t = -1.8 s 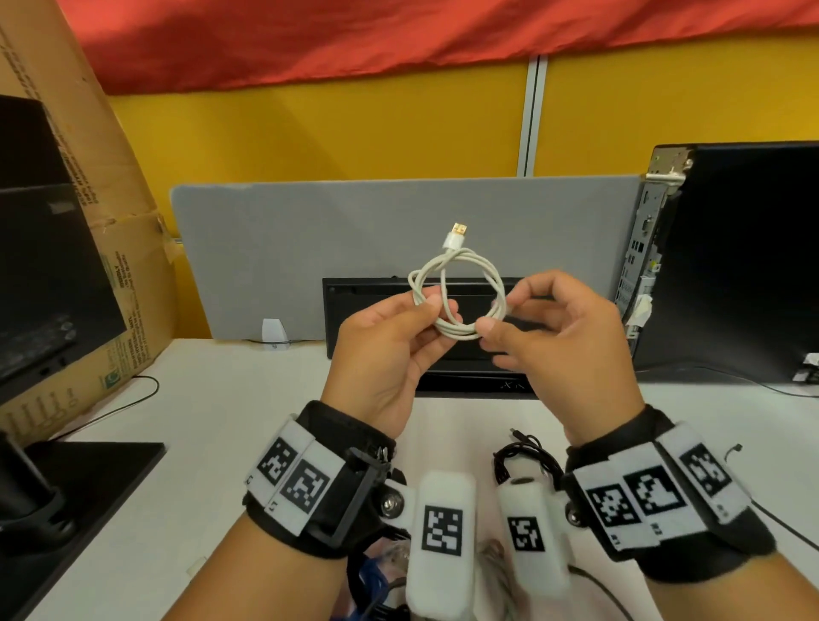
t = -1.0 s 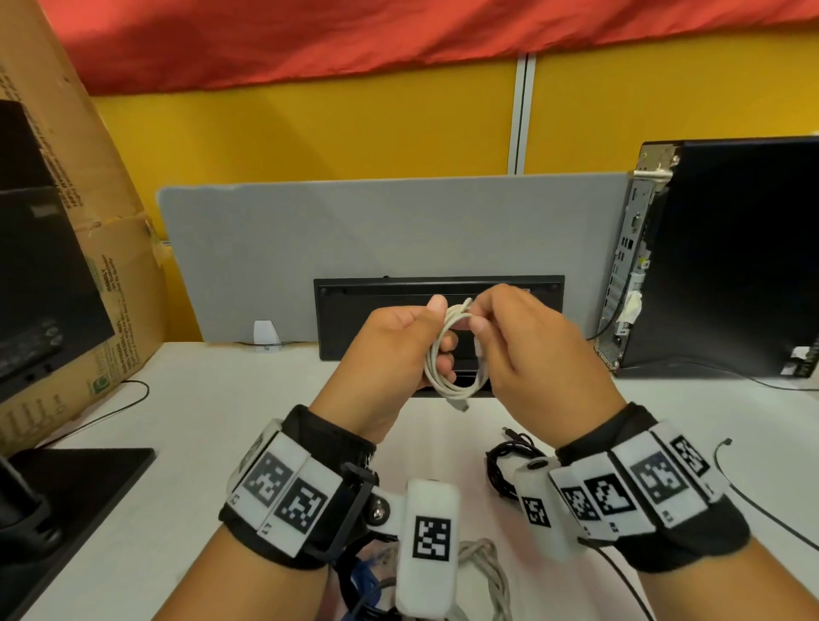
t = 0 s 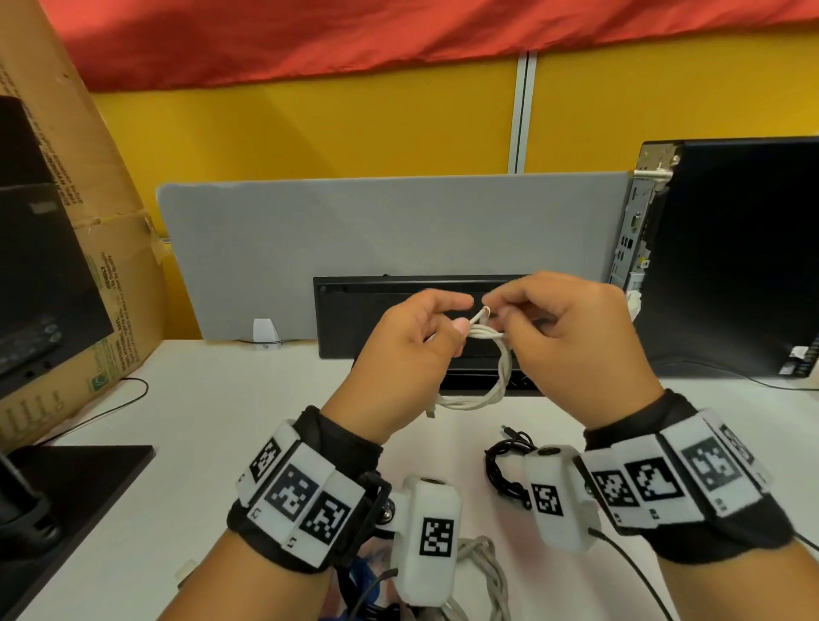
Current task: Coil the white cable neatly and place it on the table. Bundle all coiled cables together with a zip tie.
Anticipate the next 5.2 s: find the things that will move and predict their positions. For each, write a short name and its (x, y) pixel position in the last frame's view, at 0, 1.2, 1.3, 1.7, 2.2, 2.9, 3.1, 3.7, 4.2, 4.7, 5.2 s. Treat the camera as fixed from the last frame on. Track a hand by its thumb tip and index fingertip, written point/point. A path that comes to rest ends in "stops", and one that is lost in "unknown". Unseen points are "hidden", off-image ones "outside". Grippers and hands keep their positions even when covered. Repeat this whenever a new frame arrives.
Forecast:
white coiled USB cable: (477, 368) (485, 364) (484, 371) (529, 386) (545, 397) (461, 343) (447, 332) (466, 335) (450, 372) (446, 382) (527, 440)
black zip tie: (806, 542) (806, 542) (806, 542) (806, 542) (802, 520) (809, 210) (652, 266) (556, 316) (514, 341) (493, 370) (506, 394)
left hand: (462, 319)/(479, 303) (465, 336)/(479, 329) (469, 343)/(481, 338) (516, 358)/(520, 352) (532, 367)/(539, 368) (445, 328)/(450, 330) (434, 316)/(436, 318) (463, 325)/(457, 312) (454, 343)/(455, 342) (429, 359)/(448, 354) (469, 358)/(499, 345)
right hand: (505, 305)/(483, 301) (526, 321)/(500, 298) (534, 327)/(512, 321) (700, 464)/(729, 483) (768, 490)/(779, 485) (725, 231)/(699, 245) (653, 276)/(634, 278) (501, 338)/(484, 339) (541, 306)/(538, 320) (545, 327)/(528, 339) (498, 341)/(486, 348)

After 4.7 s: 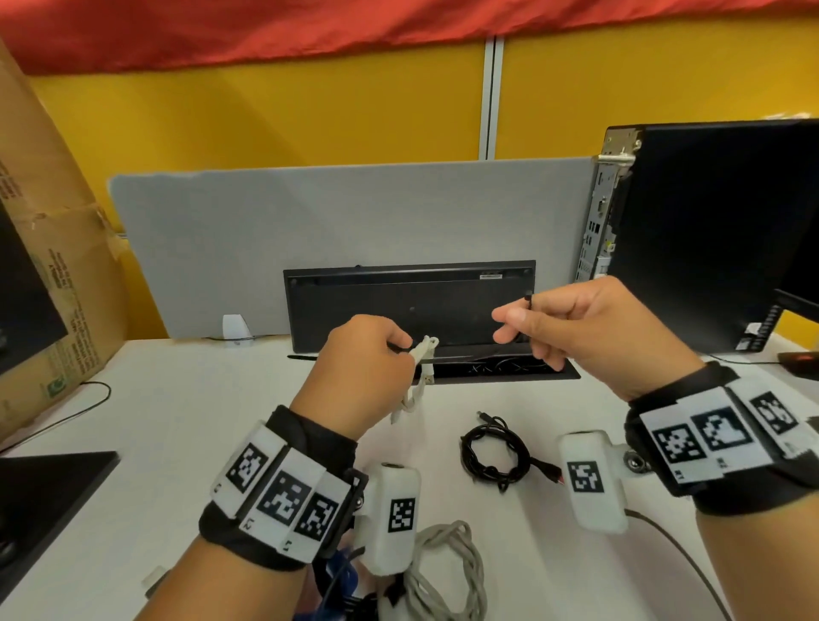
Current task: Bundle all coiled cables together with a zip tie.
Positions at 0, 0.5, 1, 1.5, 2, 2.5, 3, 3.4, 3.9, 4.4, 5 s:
white coiled USB cable: (418, 371) (498, 425) (521, 427) (570, 411) (584, 406) (590, 420) (555, 433) (525, 436) (632, 555) outside outside
black zip tie: (454, 357) (468, 381) (493, 385) (603, 356) (693, 307) (757, 309) (655, 359) (601, 386) hidden hidden hidden
black coiled USB cable: (495, 453) (495, 453) (495, 453) (495, 453) (477, 384) (421, 285) (464, 337) (474, 438) (600, 563) outside (622, 619)
left hand: (401, 349)/(420, 343) (440, 346)/(468, 332) (465, 339)/(459, 323) (490, 435)/(453, 441) (460, 363)/(458, 373) (403, 261)/(410, 273) (458, 308)/(457, 311) (464, 301)/(478, 309) (540, 347)/(499, 265) (513, 492)/(521, 485) (417, 566)/(404, 556)
right hand: (512, 312)/(497, 325) (467, 328)/(456, 335) (474, 351)/(469, 361) (528, 334)/(526, 344) (540, 327)/(542, 346) (531, 351)/(548, 378) (495, 365)/(507, 389) (512, 330)/(508, 355) (554, 407)/(524, 398) (570, 515)/(550, 520) (571, 479)/(553, 478)

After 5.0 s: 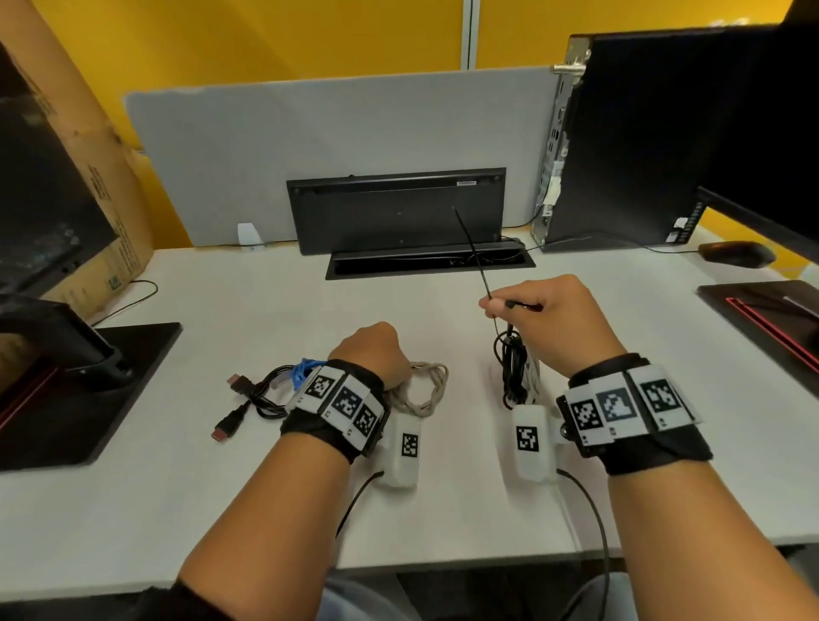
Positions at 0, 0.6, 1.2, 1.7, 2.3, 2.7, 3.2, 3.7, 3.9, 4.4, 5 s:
white coiled USB cable: (532, 378) (552, 390) (515, 395) (501, 380) (499, 391) (510, 395) (515, 399) (522, 395) (530, 395) (507, 389) (474, 360)
black zip tie: (488, 289) (486, 310) (470, 334) (462, 346) (456, 311) (464, 307) (463, 316) (466, 307) (471, 310) (420, 275) (419, 310)
black coiled USB cable: (512, 366) (526, 379) (492, 387) (477, 386) (482, 390) (494, 388) (498, 392) (505, 388) (509, 390) (489, 390) (460, 361)
gray coiled cable: (420, 388) (416, 258) (461, 287) (453, 294) (459, 381) (468, 386) (472, 390) (479, 386) (485, 385) (462, 391) (440, 370)
black coiled USB cable: hidden (358, 348) (358, 348) (358, 348) (358, 348) (358, 348) (358, 348) (383, 227) (411, 196) (467, 283) (428, 327)
left hand: (402, 374)/(394, 370) (412, 259)/(418, 255) (462, 298)/(472, 301) (455, 301)/(457, 287) (447, 292)/(463, 269) (397, 295)/(395, 294) (354, 354)/(344, 353) (374, 240)/(375, 252) (389, 229)/(396, 238) (456, 304)/(463, 302) (414, 278)/(415, 231)
right hand: (492, 299)/(482, 301) (495, 319)/(481, 321) (467, 316)/(458, 328) (521, 290)/(483, 290) (462, 317)/(450, 318) (469, 317)/(465, 322) (465, 324)/(460, 330) (471, 317)/(467, 332) (481, 314)/(472, 326) (461, 304)/(450, 318) (483, 276)/(477, 293)

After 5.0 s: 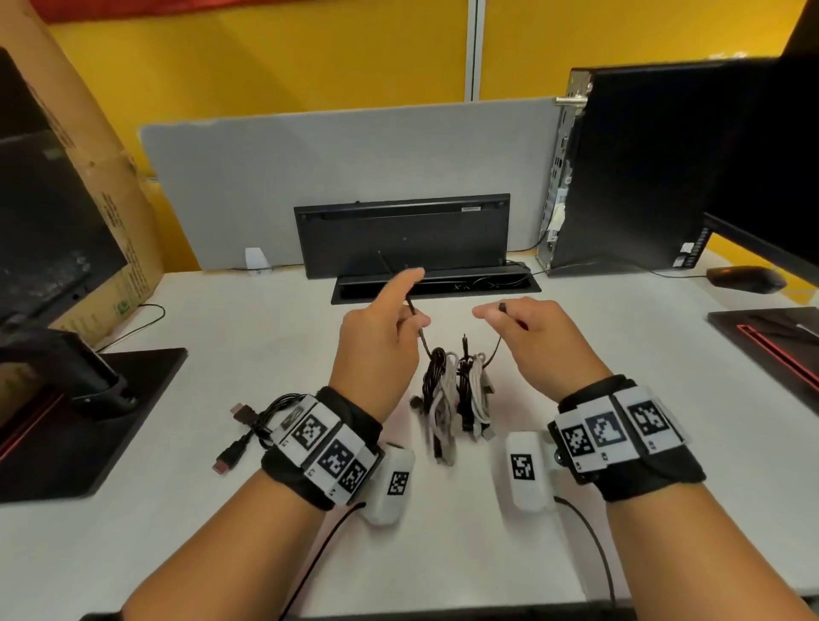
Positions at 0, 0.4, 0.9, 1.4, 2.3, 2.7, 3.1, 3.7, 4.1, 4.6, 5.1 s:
white coiled USB cable: (480, 393) (492, 401) (506, 400) (507, 402) (500, 412) (483, 398) (484, 393) (474, 399) (477, 403) (481, 404) (492, 396)
black zip tie: (424, 341) (461, 327) (482, 306) (472, 311) (432, 298) (423, 328) (460, 297) (448, 315) (455, 313) (441, 317) (427, 281)
black coiled USB cable: (466, 393) (480, 404) (491, 400) (494, 400) (486, 408) (470, 398) (474, 392) (464, 402) (466, 403) (469, 404) (478, 398)
gray coiled cable: (445, 403) (456, 404) (469, 405) (474, 413) (466, 414) (450, 415) (451, 407) (446, 420) (447, 422) (455, 429) (463, 429)
black coiled USB cable: (433, 380) (450, 379) (458, 389) (457, 385) (453, 397) (435, 394) (432, 405) (406, 448) (421, 451) (443, 439) (459, 449)
blue coiled network cable: (376, 350) (376, 350) (376, 350) (395, 318) (463, 324) (424, 365) (424, 374) (370, 422) (395, 421) (435, 388) (459, 400)
black coiled HDMI cable: (271, 423) (271, 423) (271, 423) (271, 423) (271, 423) (271, 423) (271, 423) (271, 423) (271, 423) (402, 268) (447, 309)
left hand: (419, 309)/(420, 263) (461, 302)/(468, 302) (385, 332)/(365, 323) (393, 308)/(384, 313) (429, 307)/(442, 308) (412, 297)/(423, 310) (450, 300)/(465, 303) (320, 376)/(319, 355) (292, 409)/(288, 392) (401, 272)/(396, 275) (450, 313)/(453, 313)
right hand: (488, 307)/(482, 323) (467, 317)/(460, 318) (478, 315)/(469, 321) (469, 319)/(460, 331) (462, 331)/(453, 336) (471, 322)/(462, 323) (458, 321)/(449, 314) (445, 322)/(437, 329) (453, 324)/(443, 333) (443, 327)/(448, 353) (441, 326)/(441, 345)

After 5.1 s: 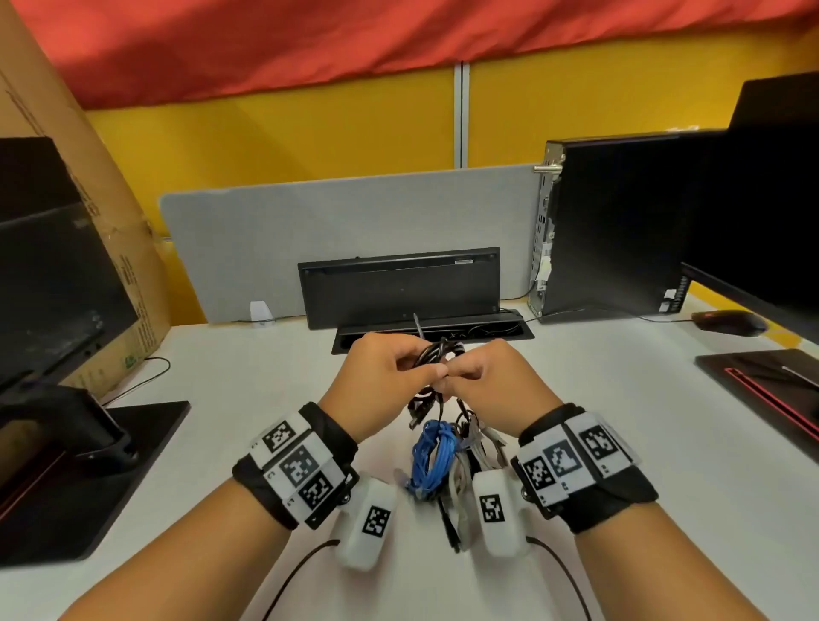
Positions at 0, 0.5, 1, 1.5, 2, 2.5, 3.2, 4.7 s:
white coiled USB cable: (486, 446) (468, 436) (473, 417) (480, 401) (463, 412) (466, 413) (464, 424) (459, 399)
black zip tie: (421, 335) (411, 375) (412, 360) (430, 335) (454, 335) (457, 336) (454, 338) (439, 330)
black coiled USB cable: (473, 448) (456, 434) (463, 417) (465, 403) hidden hidden hidden hidden
gray coiled cable: (459, 480) (442, 457) (451, 438) (456, 412) (444, 417) (446, 419) (443, 427) (441, 412)
black coiled USB cable: (445, 499) (430, 467) (440, 444) hidden hidden hidden hidden hidden
blue coiled network cable: (433, 457) (419, 440) (429, 431) (434, 425) (421, 437) (424, 441) (420, 451) (417, 411)
black coiled HDMI cable: (433, 371) (401, 427) (409, 416) (399, 413) (375, 432) (382, 436) (380, 446) (388, 397)
left hand: (443, 365)/(446, 366) (412, 337)/(427, 331) (410, 336)/(418, 322) (431, 323)/(445, 334) (438, 326)/(447, 344) (439, 332)/(446, 350) (434, 340)/(443, 357) (432, 322)/(438, 319)
right hand: (436, 378)/(436, 396) (460, 358)/(452, 360) (465, 340)/(467, 335) (467, 322)/(462, 311) (469, 327)/(457, 315) (469, 331)/(460, 318) (467, 337)/(454, 325) (436, 304)/(438, 311)

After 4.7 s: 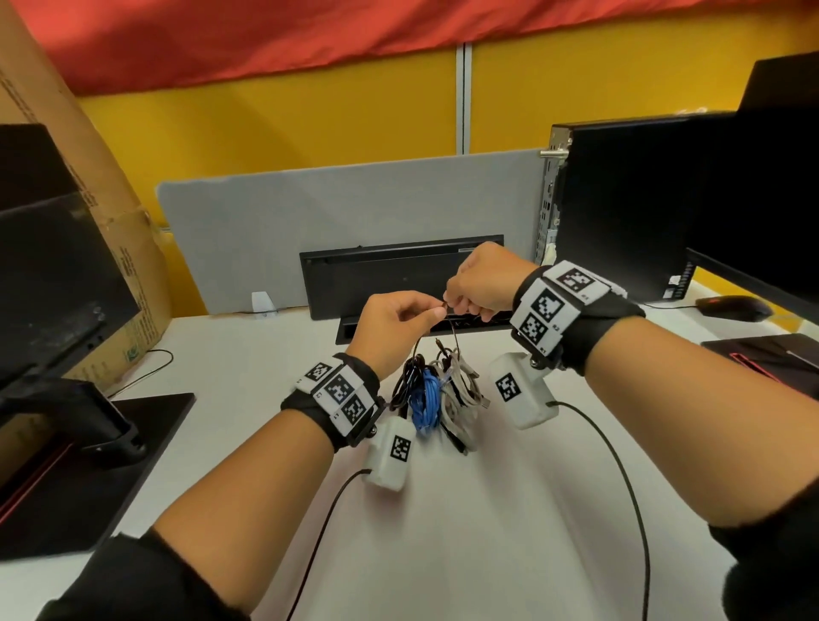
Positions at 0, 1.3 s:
white coiled USB cable: (468, 387) (487, 385)
black coiled HDMI cable: (406, 384) (423, 386)
left hand: (440, 310)/(447, 307) (441, 350)/(442, 347)
right hand: (445, 291)/(446, 299) (464, 239)/(463, 250)

